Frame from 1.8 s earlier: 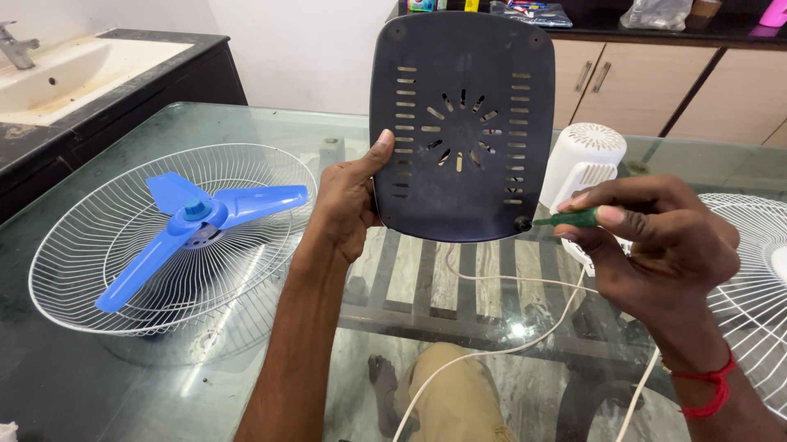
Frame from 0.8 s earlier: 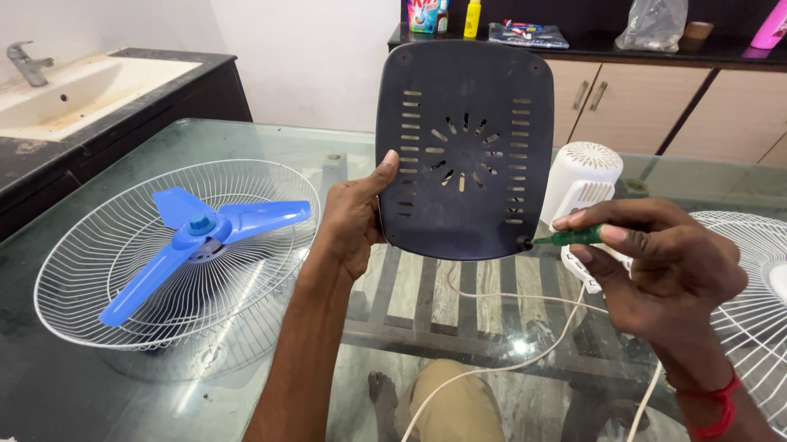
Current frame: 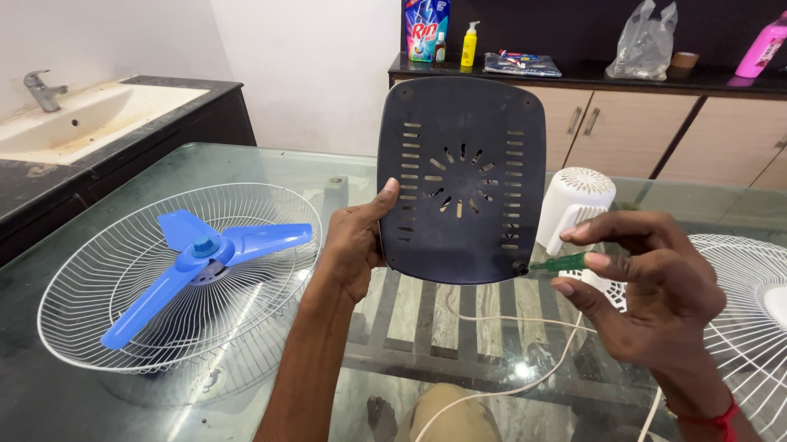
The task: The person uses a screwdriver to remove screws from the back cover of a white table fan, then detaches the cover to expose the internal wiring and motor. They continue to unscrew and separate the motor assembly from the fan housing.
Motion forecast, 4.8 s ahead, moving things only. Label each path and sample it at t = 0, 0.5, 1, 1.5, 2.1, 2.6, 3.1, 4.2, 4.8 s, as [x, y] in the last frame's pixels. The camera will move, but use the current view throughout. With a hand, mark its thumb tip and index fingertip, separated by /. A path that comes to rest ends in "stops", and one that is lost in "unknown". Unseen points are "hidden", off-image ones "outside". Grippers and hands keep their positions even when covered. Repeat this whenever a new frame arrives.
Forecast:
right hand: [563, 290]/[595, 270] [567, 277]/[589, 271] [568, 276]/[599, 269] [570, 272]/[589, 244] [567, 263]/[576, 233] [547, 266]/[572, 236] [556, 269]/[576, 238] [544, 263]/[573, 235] [535, 278]/[569, 238]

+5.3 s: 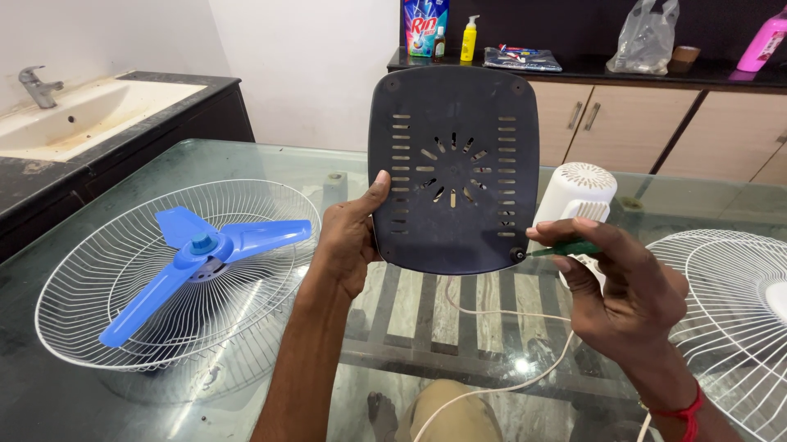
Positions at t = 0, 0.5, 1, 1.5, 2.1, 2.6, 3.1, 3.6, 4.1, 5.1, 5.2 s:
green screwdriver: [572, 248] [585, 247] [563, 257] [554, 260] [603, 237] [610, 237] [621, 245] [592, 277] [582, 283] [597, 273] [589, 275]
black slotted base cover: [454, 169] [453, 168] [453, 169] [454, 168] [454, 168] [461, 175] [483, 216] [481, 262] [477, 276] [469, 300] [470, 302]
white fan body with motor: hidden hidden hidden hidden hidden hidden [401, 186] [409, 197] [452, 184] [480, 217] [490, 219]
black rubber foot with screw: [518, 254] [519, 254] [518, 255] [519, 253] [556, 233] [564, 232] [571, 253] [557, 298] [548, 307] [547, 276] [539, 279]
left hand: [382, 175]/[402, 207] [381, 175]/[403, 206] [380, 175]/[400, 208] [381, 175]/[401, 207] [381, 174]/[401, 207] [388, 180]/[408, 214] [431, 238]/[428, 247] [427, 296]/[427, 272] [417, 316]/[420, 282] [439, 202]/[418, 187] [461, 211]/[448, 205]
right hand: [556, 254]/[580, 214] [568, 252]/[601, 209] [526, 278]/[527, 241] [524, 271]/[521, 245] [551, 246]/[552, 226] [571, 239]/[565, 236] [577, 260]/[569, 257] [555, 305]/[553, 296] [547, 316]/[547, 307] [549, 287]/[543, 270] [545, 291]/[534, 269]

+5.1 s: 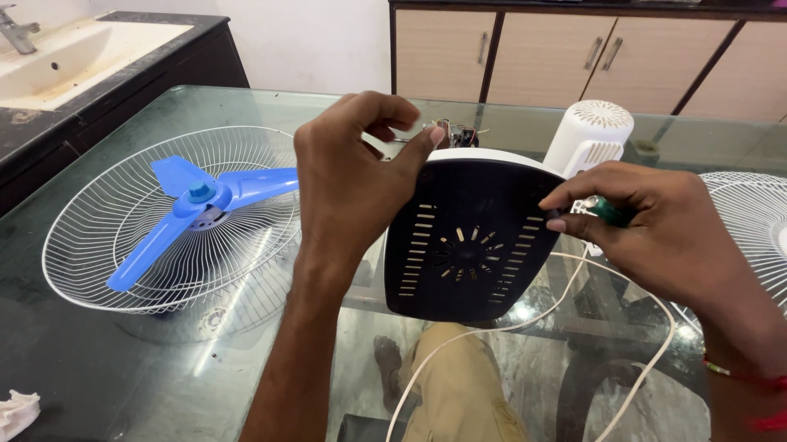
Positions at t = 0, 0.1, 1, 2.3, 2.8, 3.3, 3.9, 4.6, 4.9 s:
green screwdriver: [606, 210] [598, 211] [601, 234] [590, 248] [587, 249] [594, 242] [627, 186] [654, 133] [662, 132]
black slotted base cover: [470, 243] [470, 244] [492, 269] [457, 247] [459, 246] [462, 246] [469, 244] stops
white fan body with motor: [482, 155] [493, 155] [480, 155] [457, 157] [459, 155] [463, 157] [482, 152] [488, 155] [497, 155]
black rubber foot with screw: [552, 215] [544, 217] [530, 238] hidden hidden [293, 279] stops
left hand: [437, 134]/[414, 118] [461, 142]/[446, 135] [513, 235]/[517, 222] [288, 258]/[286, 260] [289, 261]/[289, 262] [305, 239]/[303, 246] [406, 165]/[395, 153] [440, 199]/[427, 154] [468, 218]/[457, 150]
right hand: [554, 227]/[549, 209] [549, 230]/[539, 208] [539, 243]/[535, 226] [527, 262]/[533, 234] [529, 264]/[534, 238] [535, 252]/[539, 227] [578, 213]/[588, 191] [645, 121]/[630, 112] [657, 115]/[651, 114]

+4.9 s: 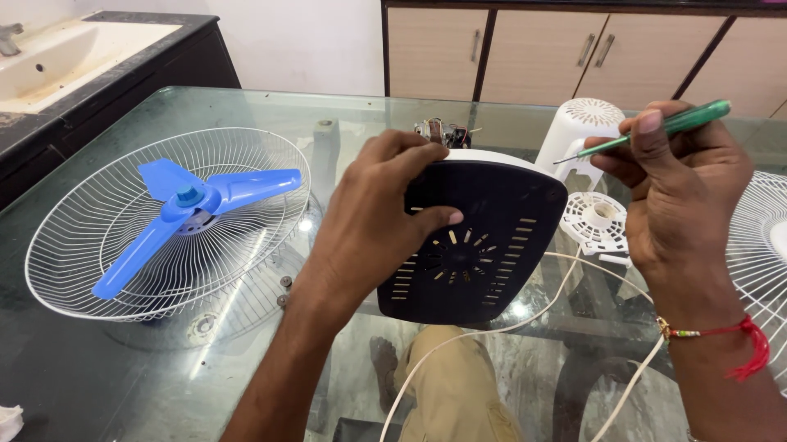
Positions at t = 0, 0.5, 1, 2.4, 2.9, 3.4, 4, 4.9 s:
green screwdriver: [652, 130] [622, 133] [616, 128] [595, 165] [572, 214] [573, 215] [607, 200] [670, 160]
black slotted base cover: [466, 246] [468, 247] [467, 248] [462, 254] [452, 258] [451, 265] [471, 303] [538, 181]
white fan body with motor: [486, 156] [492, 160] [490, 159] [490, 163] [467, 164] [463, 168] [463, 176] [463, 176]
left hand: [458, 220]/[446, 152] [463, 225]/[449, 159] [451, 222]/[444, 159] [444, 223]/[439, 159] [416, 238]/[385, 167] [399, 249]/[365, 236] [429, 265]/[404, 260] [431, 167]/[426, 164]
right hand: [646, 114]/[641, 112] [602, 132]/[629, 102] [592, 133]/[655, 77] [589, 187]/[593, 177] [540, 239]/[573, 236] [541, 242]/[560, 239] [570, 223]/[587, 213] [648, 178]/[638, 193]

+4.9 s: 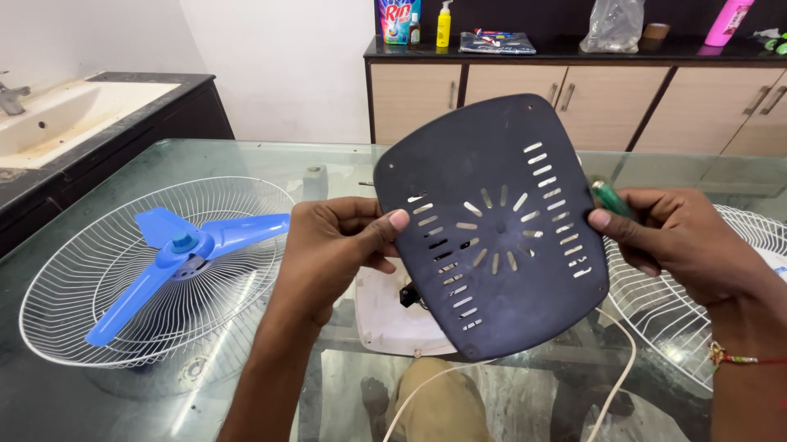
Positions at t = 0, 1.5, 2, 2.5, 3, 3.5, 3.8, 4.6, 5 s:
green screwdriver: [612, 200] hidden hidden [646, 202] [545, 215] [519, 247] [507, 262] [492, 274] [515, 283]
black slotted base cover: [494, 227] [740, 284] [700, 291] stops
white fan body with motor: [400, 313] [434, 280] [433, 279] [434, 278] [432, 279] [427, 280] [426, 279] [404, 320] [404, 320]
left hand: [403, 215]/[399, 212] [380, 206]/[379, 204] [380, 205]/[379, 205] [383, 205]/[381, 203] [378, 204]/[378, 208] [373, 200]/[368, 240] [364, 200]/[377, 245] [342, 237]/[357, 265] [352, 220]/[364, 258]
right hand: [595, 217]/[591, 229] [764, 290]/[785, 306] [741, 242]/[762, 253] [618, 216]/[630, 225] [522, 216]/[517, 216] [512, 219]/[509, 264] [512, 218]/[512, 274] [499, 288]/[495, 295] [526, 296]/[534, 286]

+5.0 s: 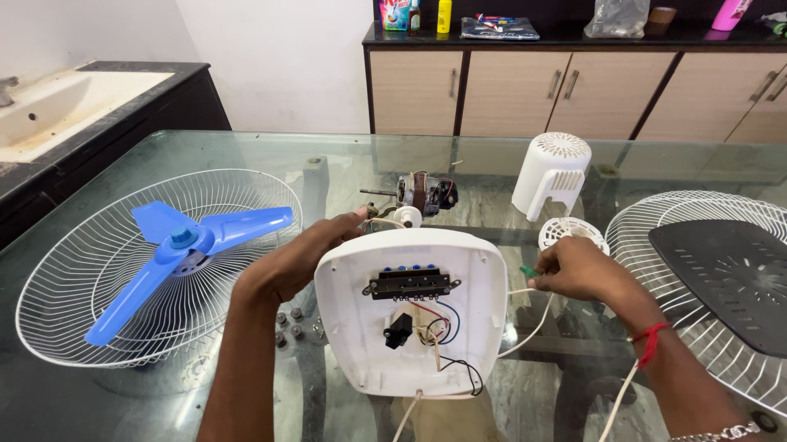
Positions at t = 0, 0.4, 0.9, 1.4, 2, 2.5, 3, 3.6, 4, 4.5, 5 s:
green screwdriver: [529, 273] [571, 300] [543, 301] stops
white fan body with motor: [412, 311] [413, 310] [420, 315] [420, 316] [428, 323] [441, 339] [427, 356] [426, 358] [424, 354] [424, 361] [421, 370]
left hand: [359, 210]/[370, 248] [383, 216]/[394, 250] [385, 219]/[390, 235] [368, 243]/[398, 234] [362, 266]/[404, 237] [379, 284]/[416, 251] [339, 298]/[376, 270] [334, 300]/[370, 274] [333, 292]/[362, 267] stops
right hand: [534, 286]/[542, 276] [557, 299]/[571, 287] [502, 257]/[505, 213] [428, 264]/[414, 234] [444, 279]/[429, 258] [445, 283]/[430, 262] [460, 320]/[448, 282] [494, 349]/[471, 313] [500, 352]/[478, 320] [512, 361]/[495, 333] [511, 381]/[492, 350]

